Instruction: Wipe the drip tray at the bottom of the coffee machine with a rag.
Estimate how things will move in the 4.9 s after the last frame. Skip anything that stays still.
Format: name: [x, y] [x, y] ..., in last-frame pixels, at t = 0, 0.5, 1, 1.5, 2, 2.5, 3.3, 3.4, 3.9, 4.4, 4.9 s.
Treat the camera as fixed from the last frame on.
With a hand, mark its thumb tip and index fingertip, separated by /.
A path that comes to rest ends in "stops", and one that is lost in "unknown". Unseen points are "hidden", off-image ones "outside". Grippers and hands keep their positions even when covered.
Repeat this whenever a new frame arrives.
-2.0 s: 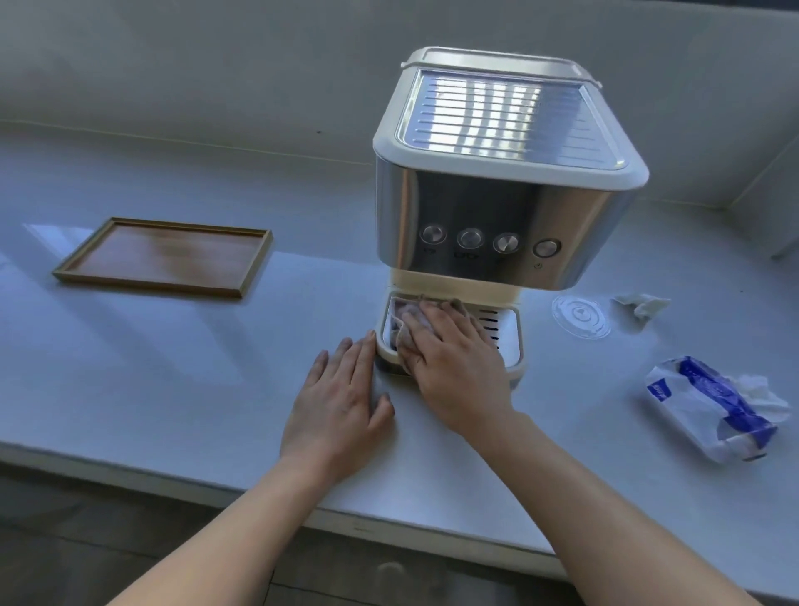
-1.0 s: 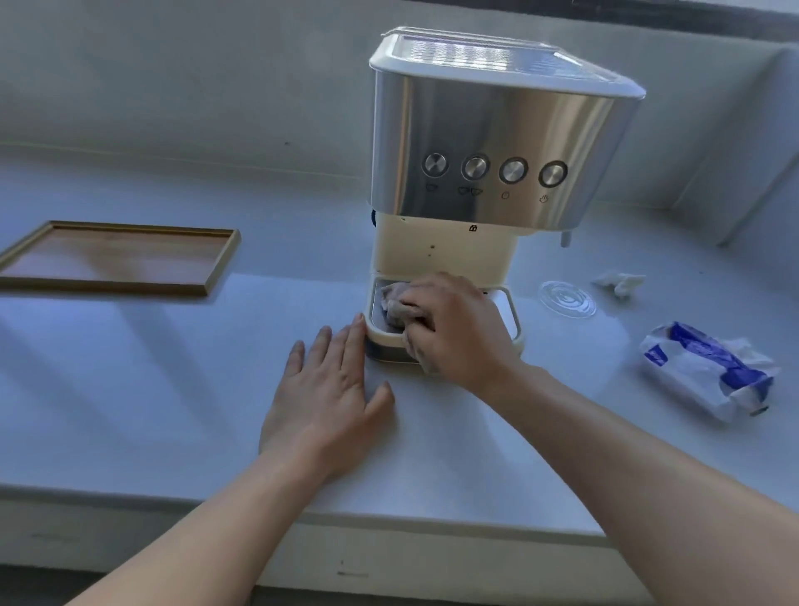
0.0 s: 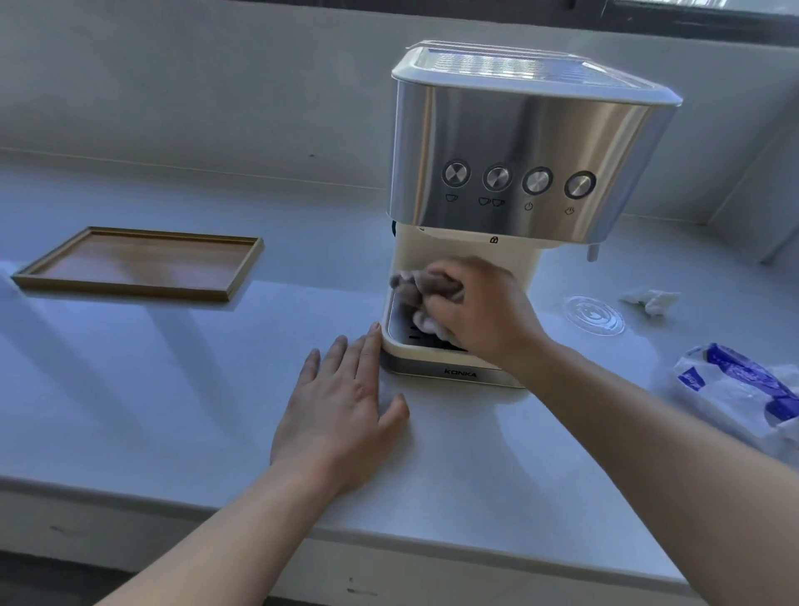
gray cloth rag: [424, 297] [372, 292] [436, 313] [433, 323] [481, 326] [458, 342] [466, 399] [472, 403] [409, 394] [290, 393] [295, 405]
left hand: [396, 384]/[371, 314] [395, 384]/[371, 314] [397, 384]/[372, 314] [396, 383]/[370, 313] [396, 388]/[370, 316] [394, 385]/[368, 318] [366, 397]/[356, 345] [345, 414]/[342, 356] [342, 417]/[335, 335] [270, 383]/[283, 305] [247, 382]/[256, 344]
right hand: [434, 303]/[428, 295] [396, 290]/[378, 292] [451, 309]/[436, 305] [448, 330]/[437, 325] [496, 341]/[487, 335] [472, 359]/[464, 350] [476, 408]/[459, 384] [467, 409]/[455, 392] [394, 376]/[377, 367] [290, 355]/[246, 321] [261, 370]/[260, 336]

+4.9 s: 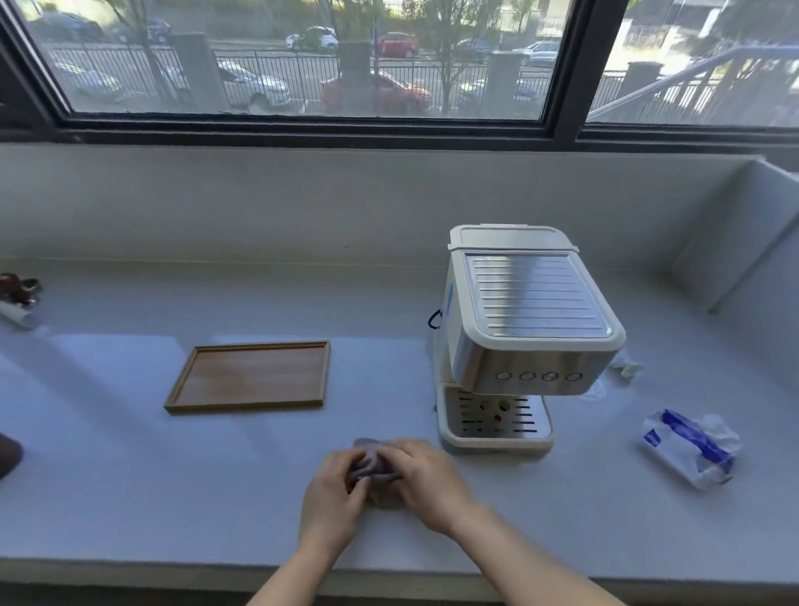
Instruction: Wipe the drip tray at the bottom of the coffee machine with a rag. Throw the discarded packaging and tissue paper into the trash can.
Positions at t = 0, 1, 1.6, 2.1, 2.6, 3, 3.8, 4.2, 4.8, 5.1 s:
gray cloth rag: [375, 469] [363, 456] stops
blue and white plastic packaging: [688, 447] [688, 447] [688, 447] [688, 447] [688, 447] [684, 449] [693, 437] [710, 453] outside outside
large crumpled white tissue: [720, 432] [720, 432] [720, 432] [720, 432] [720, 432] [718, 431] [761, 452] [791, 479] outside outside
left hand: [367, 482]/[370, 456] [445, 486]/[424, 426] [566, 512]/[568, 452] [647, 497]/[641, 444] [667, 446]/[639, 419] [662, 432]/[631, 412] [658, 417]/[663, 404] [680, 430]/[685, 418] outside outside
right hand: [383, 479]/[373, 451] [470, 488]/[467, 442] [596, 503]/[601, 470] [709, 517]/[714, 487] [760, 462]/[753, 456] [728, 438]/[739, 445] [793, 463]/[784, 460] outside outside outside

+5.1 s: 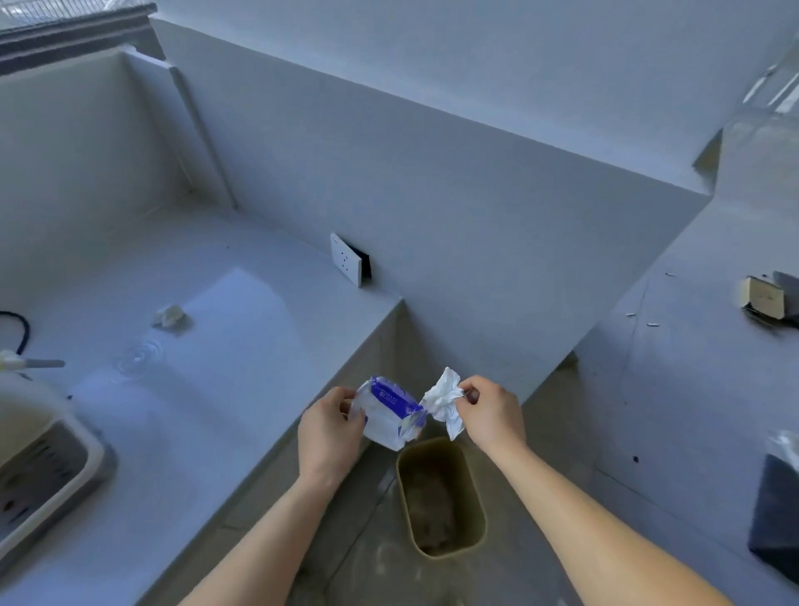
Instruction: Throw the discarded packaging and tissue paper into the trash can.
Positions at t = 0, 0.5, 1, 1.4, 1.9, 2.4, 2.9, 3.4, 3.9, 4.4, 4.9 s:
blue and white plastic packaging: [390, 412] [417, 481] [425, 509] [428, 515] stops
large crumpled white tissue: [444, 400] [463, 475] [456, 506] [453, 500] stops
left hand: [360, 405]/[364, 395] [395, 472]/[400, 463] [411, 491]/[412, 489] [422, 501]/[418, 483] [421, 476]/[418, 454] [398, 458]/[398, 442] [307, 418]/[298, 394] [185, 388]/[176, 372] [149, 367]/[140, 355] [149, 359]/[127, 346] [163, 359]/[127, 344]
right hand: [462, 396]/[460, 393] [477, 462]/[475, 460] [462, 490]/[459, 490] [467, 499]/[461, 495] [458, 472]/[456, 464] [438, 449]/[438, 430] [373, 387]/[369, 361] [243, 356]/[242, 337] [194, 323]/[191, 310] [183, 306]/[174, 307] [188, 313]/[179, 314]

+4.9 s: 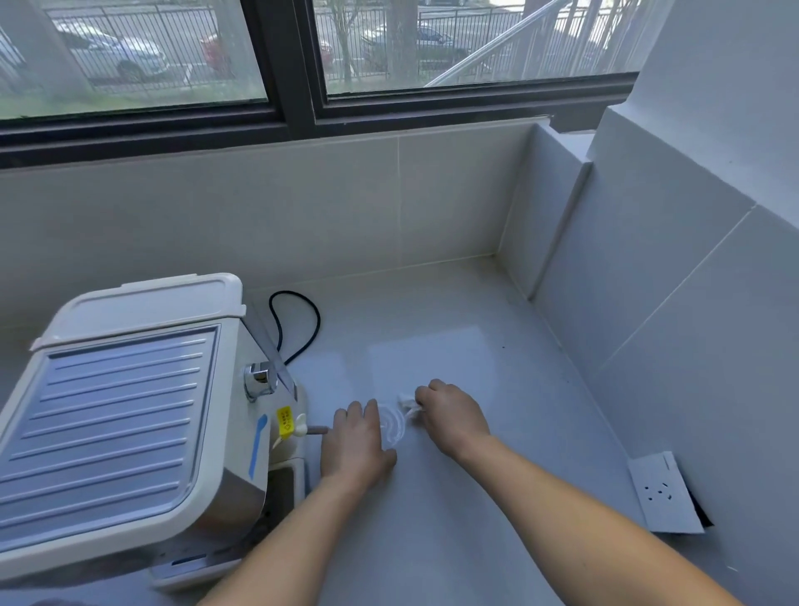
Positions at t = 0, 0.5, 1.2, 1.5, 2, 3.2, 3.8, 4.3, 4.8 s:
small crumpled white tissue: [409, 405] [432, 408] [492, 467] [529, 555] outside outside outside outside outside
clear round plastic lid: [385, 426] [391, 433] [424, 485] [451, 571] outside outside outside hidden hidden
left hand: [391, 447]/[372, 405] [394, 457]/[376, 394] [415, 520]/[411, 450] [440, 602]/[446, 525] outside outside outside outside outside
right hand: [438, 414]/[429, 410] [459, 414]/[452, 413] [513, 494]/[513, 498] outside outside outside outside outside outside

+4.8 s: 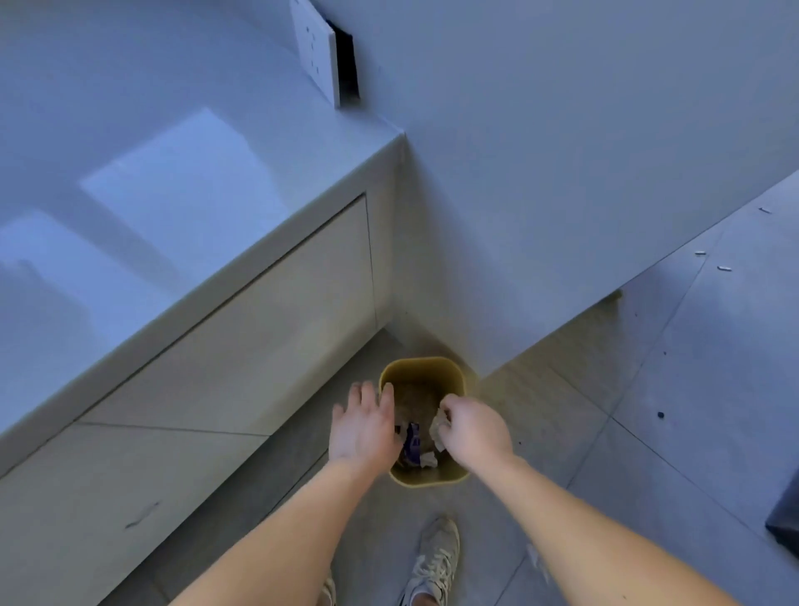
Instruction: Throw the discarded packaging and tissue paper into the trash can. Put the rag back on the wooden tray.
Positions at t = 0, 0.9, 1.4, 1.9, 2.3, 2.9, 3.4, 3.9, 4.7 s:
left hand: [400, 429]/[387, 377] [239, 330]/[196, 209] outside unknown
right hand: [437, 416]/[438, 404] [369, 278]/[376, 234] [171, 190]/[182, 122] outside unknown

